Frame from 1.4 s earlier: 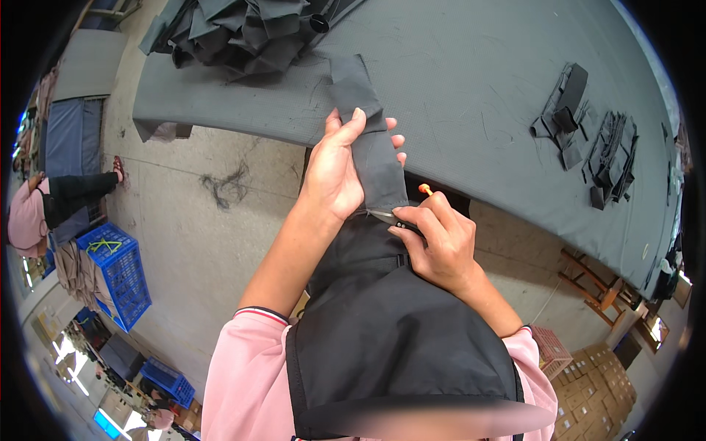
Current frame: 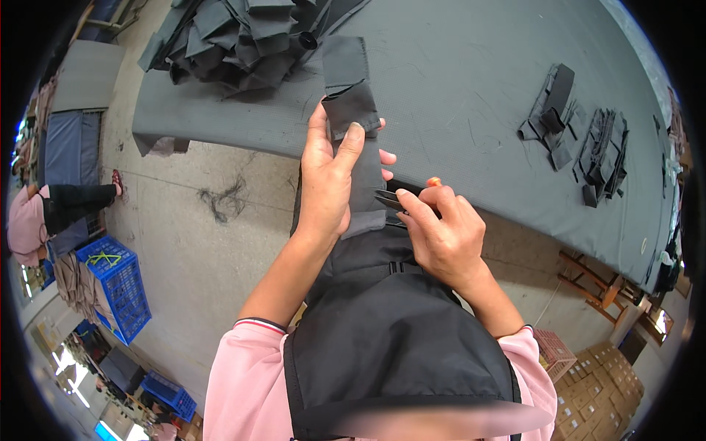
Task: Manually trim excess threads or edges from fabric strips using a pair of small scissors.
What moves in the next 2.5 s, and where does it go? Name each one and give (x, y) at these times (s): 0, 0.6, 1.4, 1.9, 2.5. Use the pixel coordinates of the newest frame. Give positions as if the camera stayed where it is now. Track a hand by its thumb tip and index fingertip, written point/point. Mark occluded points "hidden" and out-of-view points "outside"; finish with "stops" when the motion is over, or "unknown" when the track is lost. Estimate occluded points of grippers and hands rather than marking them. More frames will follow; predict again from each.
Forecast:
black thread snips with orange cord: (399, 202) (494, 184) (413, 218) (415, 218) (391, 224)
left hand: (362, 121)/(348, 96) (374, 136)/(345, 90) (362, 134)/(359, 114) (369, 141)/(344, 104) (366, 151)/(360, 111)
right hand: (410, 216)/(405, 193) (487, 196)/(478, 171) (405, 225)/(410, 202) (411, 224)/(419, 204) (391, 231)/(394, 211)

